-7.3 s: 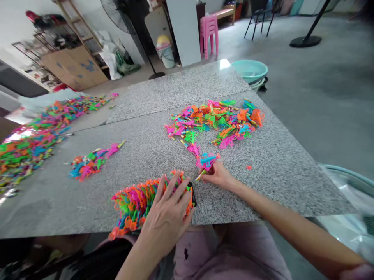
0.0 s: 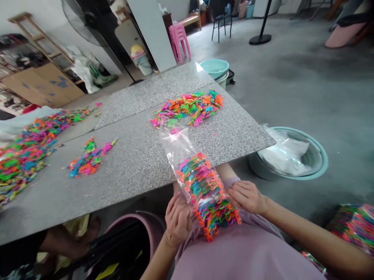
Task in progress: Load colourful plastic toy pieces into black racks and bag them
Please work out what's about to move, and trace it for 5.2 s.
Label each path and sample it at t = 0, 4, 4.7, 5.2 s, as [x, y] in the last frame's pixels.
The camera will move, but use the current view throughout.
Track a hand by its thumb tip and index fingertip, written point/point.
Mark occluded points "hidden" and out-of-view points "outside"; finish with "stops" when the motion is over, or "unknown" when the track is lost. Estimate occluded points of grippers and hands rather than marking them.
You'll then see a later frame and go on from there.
yellow label: hidden [77, 264] [179, 153] [177, 156]
left hand: [188, 210]/[193, 212] [100, 265]/[75, 273] [179, 162]/[175, 154] [182, 162]/[174, 156]
right hand: [229, 197]/[225, 199] [201, 174]/[201, 155] [186, 156]/[178, 154] [177, 152]/[172, 145]

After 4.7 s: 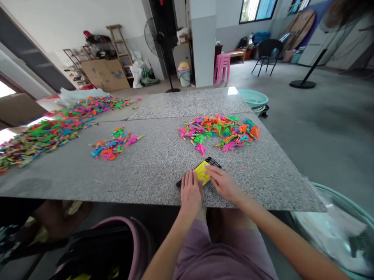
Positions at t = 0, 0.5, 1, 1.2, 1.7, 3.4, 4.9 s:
pink toy gun: hidden hidden hidden hidden hidden [236, 150] [181, 183]
left hand: [200, 182]/[196, 172] [201, 183]/[194, 173] [199, 183]/[191, 169] [201, 182]/[188, 171] [201, 182]/[188, 171] [214, 201]/[208, 182] [215, 200]/[208, 183]
right hand: [210, 180]/[202, 174] [199, 170]/[196, 160] [197, 178]/[191, 167] [202, 171]/[199, 160] [205, 173]/[200, 163] [229, 160]/[231, 164] [229, 155]/[228, 155]

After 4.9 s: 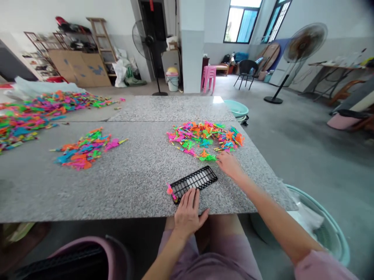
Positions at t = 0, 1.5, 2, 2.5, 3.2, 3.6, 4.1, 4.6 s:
black plastic grid rack: [193, 184] [195, 186] [197, 184] [199, 190] [206, 192] [206, 191] [202, 183] [202, 183]
pink toy gun: [171, 191] [171, 191] [173, 190] [175, 194] [178, 198] [178, 198] [178, 195] [178, 195]
green toy gun: [207, 157] [207, 157] [207, 157] [210, 155] [182, 174] [176, 183] [177, 179] [173, 162]
left hand: [206, 208]/[199, 191] [46, 148]/[12, 142] [179, 197]/[170, 182] [181, 205]/[181, 196] [185, 208]/[183, 199] [185, 209]/[184, 201] [169, 190]/[178, 185] [175, 183]/[180, 181]
right hand: [218, 161]/[217, 162] [210, 185]/[209, 184] [217, 160]/[214, 155] [211, 162]/[214, 159] [179, 188]/[176, 181] [179, 190]/[175, 182] [179, 190]/[175, 188] [191, 159]/[189, 157]

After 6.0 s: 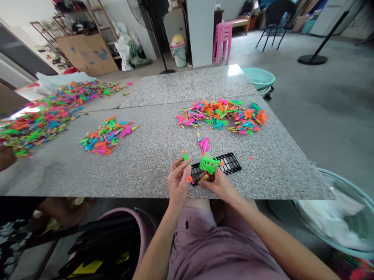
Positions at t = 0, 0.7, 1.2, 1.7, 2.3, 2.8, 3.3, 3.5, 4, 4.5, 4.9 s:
green toy gun: [209, 165] [188, 170] [195, 165] [206, 160] [205, 163] [204, 165] [197, 169] [196, 170] [195, 171] hidden hidden
pink toy gun: [204, 144] [204, 144] [209, 134] [192, 162] [193, 156] [193, 157] [192, 159] [192, 159] [192, 159] [192, 161] [187, 154]
bunch of blue and orange toy guns: hidden hidden hidden hidden hidden [234, 138] [232, 152] [216, 168] [205, 168] [199, 168] [197, 166]
left hand: [189, 167]/[191, 160] [192, 165]/[188, 159] [192, 165]/[189, 158] [192, 164]/[187, 156] [190, 163]/[188, 155] [192, 163]/[189, 154] [193, 163]/[191, 155] [193, 163]/[191, 155] [193, 163]/[191, 155] [193, 168]/[193, 155] [197, 174]/[197, 155]
right hand: [200, 181]/[202, 177] [201, 176]/[197, 174] [205, 147]/[203, 146] [191, 165]/[190, 162] [230, 129]/[226, 119] [249, 142]/[235, 136] [231, 153]/[226, 153] [207, 178]/[207, 175] [201, 181]/[200, 177] [201, 178]/[198, 175] [198, 178]/[197, 176]

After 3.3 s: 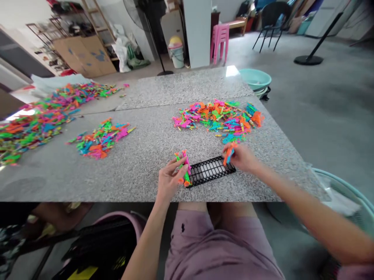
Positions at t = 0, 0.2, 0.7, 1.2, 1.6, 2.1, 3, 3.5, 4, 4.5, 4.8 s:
pink toy gun: [187, 163] [187, 163] [187, 163] [186, 165] [182, 158] [182, 153] [180, 154] [181, 156] [180, 154] [179, 152] hidden
bunch of blue and orange toy guns: [228, 154] [212, 171] [201, 170] [195, 171] [192, 169] [190, 170] [185, 173] [186, 174] stops
bunch of blue and green toy guns: hidden hidden hidden hidden hidden hidden hidden [237, 142] [199, 154] [190, 161] [183, 159]
left hand: [188, 167]/[187, 158] [188, 167]/[187, 159] [188, 167]/[187, 158] [187, 173]/[187, 158] [193, 178]/[192, 159] [196, 176]/[194, 161] [190, 174]/[191, 167] [189, 177]/[191, 168] unknown
right hand: [227, 156]/[222, 156] [203, 181]/[203, 178] [198, 184]/[196, 180] [197, 181]/[194, 178] [194, 181]/[193, 179] [195, 179]/[191, 179] [215, 144]/[211, 144] [246, 146]/[241, 145] [193, 162]/[192, 159] [189, 166]/[187, 162] [184, 163]/[183, 164]

